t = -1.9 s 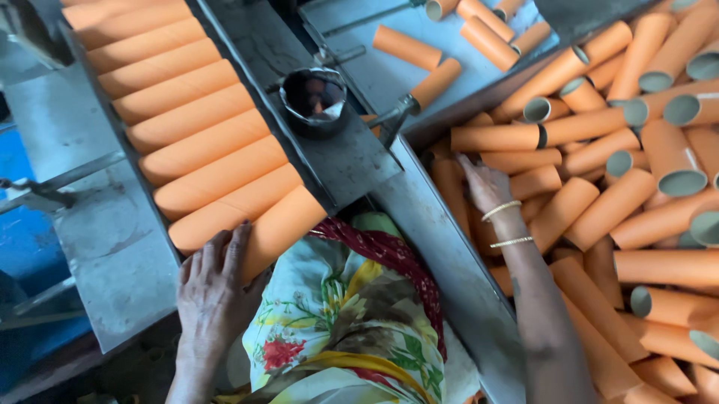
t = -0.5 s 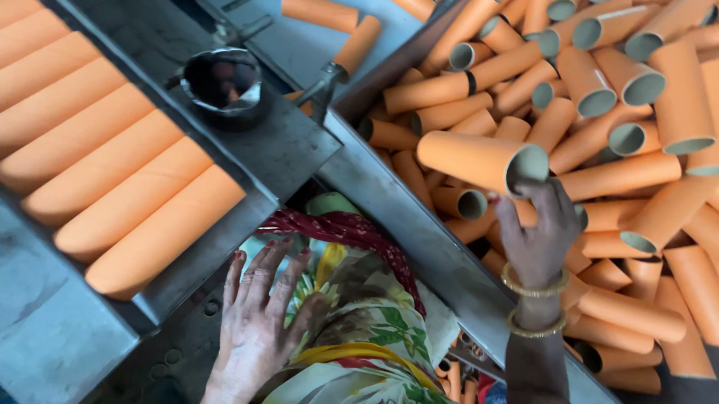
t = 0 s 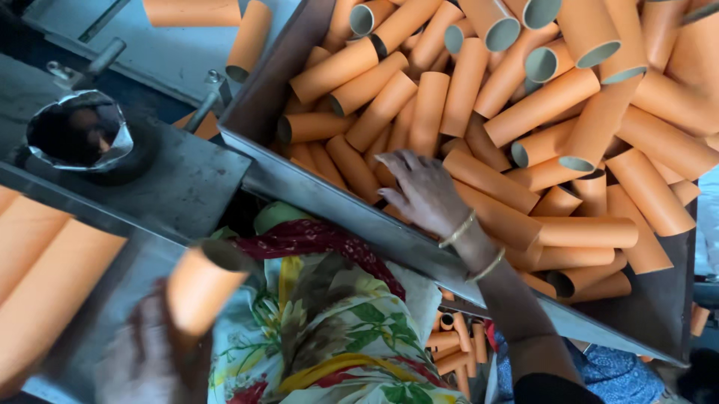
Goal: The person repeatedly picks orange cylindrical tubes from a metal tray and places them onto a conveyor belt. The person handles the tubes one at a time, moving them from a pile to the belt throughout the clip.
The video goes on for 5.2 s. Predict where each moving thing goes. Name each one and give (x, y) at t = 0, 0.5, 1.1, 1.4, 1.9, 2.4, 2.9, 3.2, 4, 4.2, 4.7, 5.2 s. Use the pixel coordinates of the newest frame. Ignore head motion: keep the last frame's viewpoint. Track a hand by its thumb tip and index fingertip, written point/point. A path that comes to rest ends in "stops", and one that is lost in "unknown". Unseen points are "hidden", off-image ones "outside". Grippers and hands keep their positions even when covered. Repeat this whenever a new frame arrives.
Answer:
orange cardboard tube: (200, 294) (113, 282) (43, 204) (43, 204) (43, 204) (43, 204) (43, 204) (43, 204) (43, 204) hidden hidden hidden
orange cardboard tube: hidden (408, 161) (242, 295) (147, 285) (121, 267) (54, 252) stops
orange cardboard tube: hidden hidden (523, 168) (522, 173) (499, 169) (261, 283) (130, 272) (34, 282) stops
orange cardboard tube: hidden hidden hidden hidden hidden (490, 218) (482, 205) (494, 173) (159, 286) (136, 278) (17, 305) (17, 305)
orange cardboard tube: hidden hidden hidden hidden hidden hidden hidden hidden hidden (476, 143) (423, 181) (186, 315)
left hand: (231, 330)/(176, 287) (169, 310)/(97, 285) (248, 325)/(218, 273) (165, 319)/(116, 296) (162, 290)/(113, 259) (264, 323)/(225, 268) (148, 335)/(101, 306) (229, 317)/(182, 277) (177, 327)/(109, 300) (153, 326)/(91, 306) (305, 315)/(252, 267) (214, 343)/(161, 291)
right hand: (383, 193)/(382, 155) (402, 186)/(411, 146) (412, 231)/(422, 187) (483, 191)/(484, 146) (480, 187)/(542, 140) (383, 238)/(382, 193) (475, 219)/(471, 172) (487, 190)/(527, 122) (459, 156)/(448, 127) (470, 154)/(468, 145) (497, 202)/(495, 199) (440, 179)/(442, 151)

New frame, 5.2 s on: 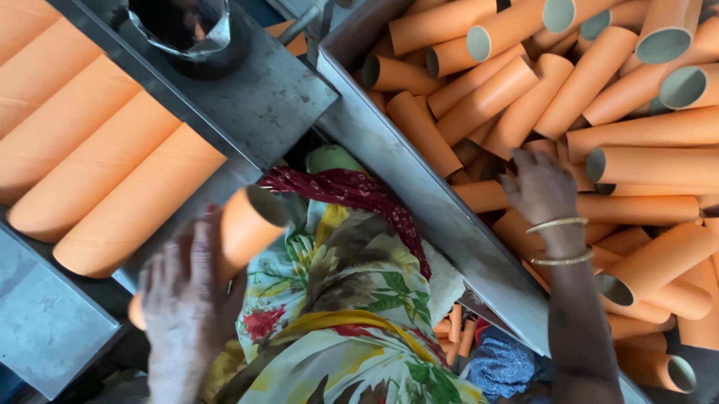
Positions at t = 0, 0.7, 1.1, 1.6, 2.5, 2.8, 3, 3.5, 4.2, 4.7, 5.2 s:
orange cardboard tube: (230, 241) (146, 207) (146, 207) (146, 207) (146, 207) (146, 207) (146, 207) hidden hidden hidden hidden
orange cardboard tube: hidden (564, 140) (317, 242) (203, 216) (146, 188) (146, 188) (146, 188) (146, 188) (146, 188) (146, 188) hidden
orange cardboard tube: hidden hidden hidden (497, 146) (295, 229) (233, 217) (228, 217) (158, 201) stops
orange cardboard tube: hidden hidden hidden hidden (510, 135) (519, 138) (520, 137) (416, 190) (207, 238) (197, 218) (43, 136)
orange cardboard tube: hidden hidden hidden hidden hidden hidden hidden hidden (569, 179) (590, 165) (333, 269)
orange cardboard tube: hidden hidden hidden hidden hidden hidden hidden hidden (544, 206) (572, 200) (348, 312)
left hand: (243, 274)/(209, 210) (283, 261)/(255, 210) (314, 274)/(306, 214) (231, 241)/(186, 188) (275, 272)/(255, 212) (234, 256)/(187, 201) (225, 260)/(175, 209) (264, 282)/(229, 239) (220, 266)/(182, 228) (227, 255)/(191, 217) (324, 305)/(304, 238)
right hand: (500, 179)/(512, 151) (588, 176)/(592, 166) (419, 228)/(413, 206) (487, 143)/(503, 121) (474, 181)/(498, 144) (509, 186)/(547, 138) (518, 184)/(552, 140) (438, 242)/(458, 200) (589, 219)/(624, 198) (618, 200)/(656, 170) (372, 297)/(372, 288)

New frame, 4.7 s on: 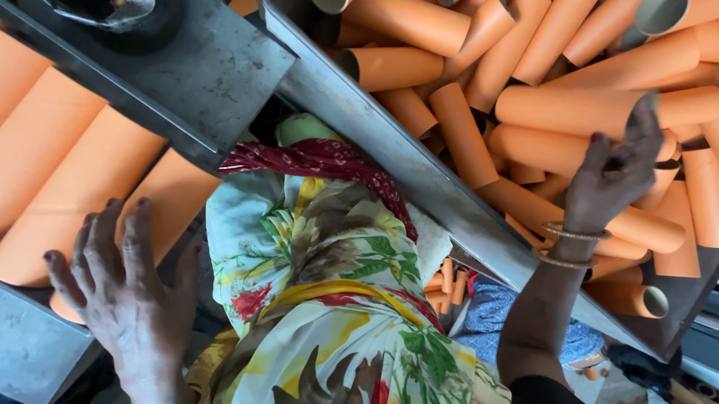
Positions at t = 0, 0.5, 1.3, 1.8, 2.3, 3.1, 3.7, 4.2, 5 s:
orange cardboard tube: (152, 213) outside outside outside outside outside outside outside hidden
orange cardboard tube: (573, 112) (306, 251) outside stops
orange cardboard tube: (556, 151) (324, 296) (306, 246) (197, 221) (146, 215) outside stops
orange cardboard tube: hidden hidden hidden hidden (515, 99) (134, 280) (117, 248) (109, 255) outside
orange cardboard tube: hidden hidden hidden hidden hidden (407, 23) (407, 23) (399, 35) outside
left hand: (193, 249)/(142, 214) (301, 291)/(266, 225) (269, 287)/(214, 227) (222, 258)/(167, 208) (184, 240)/(125, 205) (217, 267)/(159, 216) (184, 246)/(117, 209) (183, 245)/(112, 208) (234, 264)/(182, 220)
right hand: (603, 148)/(643, 111) (347, 280)/(342, 272) (363, 236)/(354, 244) (469, 143)/(483, 108) (510, 151)/(540, 110) (445, 77)/(467, 35) (427, 77)/(443, 48) (407, 80)/(405, 65) (448, 64)/(466, 51)

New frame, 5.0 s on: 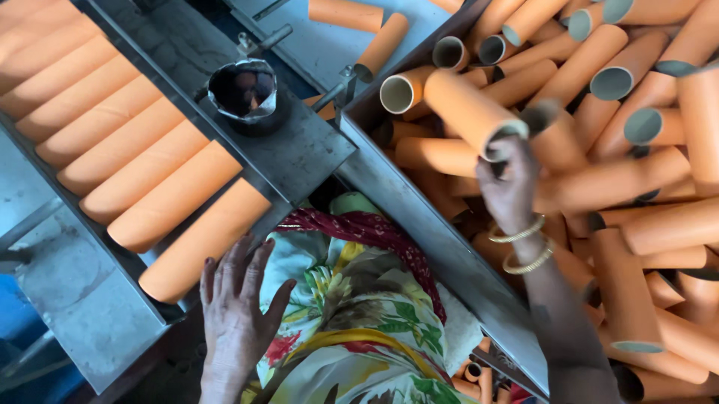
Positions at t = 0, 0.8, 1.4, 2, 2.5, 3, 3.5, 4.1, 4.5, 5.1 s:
orange cardboard tube: (472, 112) (283, 247) (162, 183) (162, 183) (162, 183) (162, 183) (162, 183) (162, 183) (162, 183) hidden
orange cardboard tube: (440, 155) (378, 251) (351, 277) (256, 231) (204, 221) (175, 209) stops
orange cardboard tube: hidden (505, 193) (505, 193) (516, 196) (497, 209) (301, 251) (251, 236) (244, 229) (218, 226) (179, 195)
orange cardboard tube: hidden hidden hidden hidden hidden hidden hidden hidden (598, 107) (422, 283)
orange cardboard tube: hidden hidden hidden hidden hidden hidden hidden hidden (571, 160) (445, 359)
left hand: (291, 286)/(265, 241) (271, 287)/(249, 234) (357, 324)/(339, 250) (264, 264)/(237, 218) (266, 251)/(236, 207) (295, 294)/(271, 234) (260, 266)/(225, 222) (249, 265)/(216, 230) (253, 276)/(223, 239) (391, 313)/(392, 253)
right hand: (480, 156)/(494, 148) (415, 265)/(398, 261) (376, 306)/(368, 310) (513, 202)/(521, 187) (545, 249)/(559, 246) (455, 163)/(468, 133) (505, 140)/(535, 112) (495, 154)/(510, 132) (638, 143)/(683, 128) (452, 201)/(454, 179)

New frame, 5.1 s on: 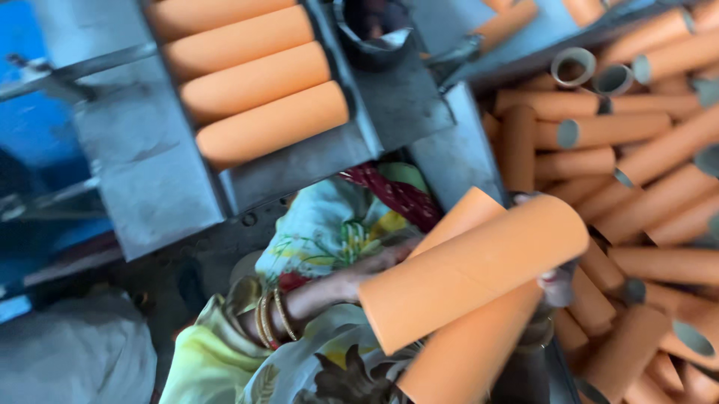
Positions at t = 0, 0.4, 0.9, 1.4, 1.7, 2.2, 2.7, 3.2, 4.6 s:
orange cardboard tube: (455, 224) (357, 180) (295, 109) (295, 109) (295, 109) (295, 109) (295, 109) (295, 109) hidden
orange cardboard tube: (472, 273) (560, 239) (460, 223) (357, 172) (329, 134) (308, 127) stops
orange cardboard tube: (472, 348) (547, 323) (452, 295) (423, 284) (413, 278) (398, 256) (298, 161) (254, 87) (254, 87)
orange cardboard tube: hidden hidden hidden hidden hidden hidden (638, 297) (591, 230) (309, 150)
left hand: (429, 289)/(443, 235) (331, 216)/(336, 151) (367, 252)/(365, 183) (321, 223)/(322, 156) (312, 188)/(299, 131) (380, 278)/(399, 217) (307, 186)/(297, 135) (382, 263)/(386, 196) (279, 190)/(271, 150)
right hand: (534, 207)/(541, 188) (528, 220)/(531, 202) (522, 245)/(522, 235) (476, 243)/(482, 224) (465, 244)/(475, 229) (477, 248)/(492, 224) (580, 270)/(623, 239) (541, 285)/(611, 244) (588, 306)/(624, 292)

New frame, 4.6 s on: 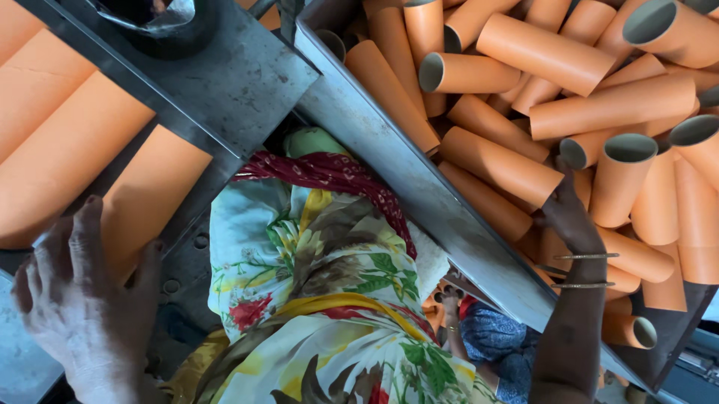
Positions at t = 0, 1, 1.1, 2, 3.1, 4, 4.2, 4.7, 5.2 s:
orange cardboard tube: (146, 196) (133, 174) (128, 179) outside outside outside outside outside hidden
orange cardboard tube: hidden hidden hidden hidden (39, 165) outside stops
orange cardboard tube: hidden hidden hidden (399, 188) (88, 229) (27, 183) stops
orange cardboard tube: hidden hidden hidden (385, 61) (149, 137) (204, 201) (150, 175) (100, 204) (100, 204)
orange cardboard tube: hidden hidden hidden hidden (163, 143) (163, 143) (199, 107) (103, 194) (140, 254)
left hand: (146, 253)/(94, 223) (121, 255)/(76, 223) (124, 253)/(76, 221) (139, 334)/(27, 294) (205, 268)/(172, 234) (183, 254)/(134, 209) (119, 253)/(76, 211) (214, 293)/(187, 267) (177, 275)/(116, 226)
right hand: (535, 191)/(564, 160) (536, 161)/(550, 140) (547, 145)/(545, 134) (422, 145)/(416, 110) (146, 136)/(133, 120) (235, 149)/(217, 127) (283, 127)/(252, 57) (267, 211)/(253, 151) (471, 139)/(493, 95)

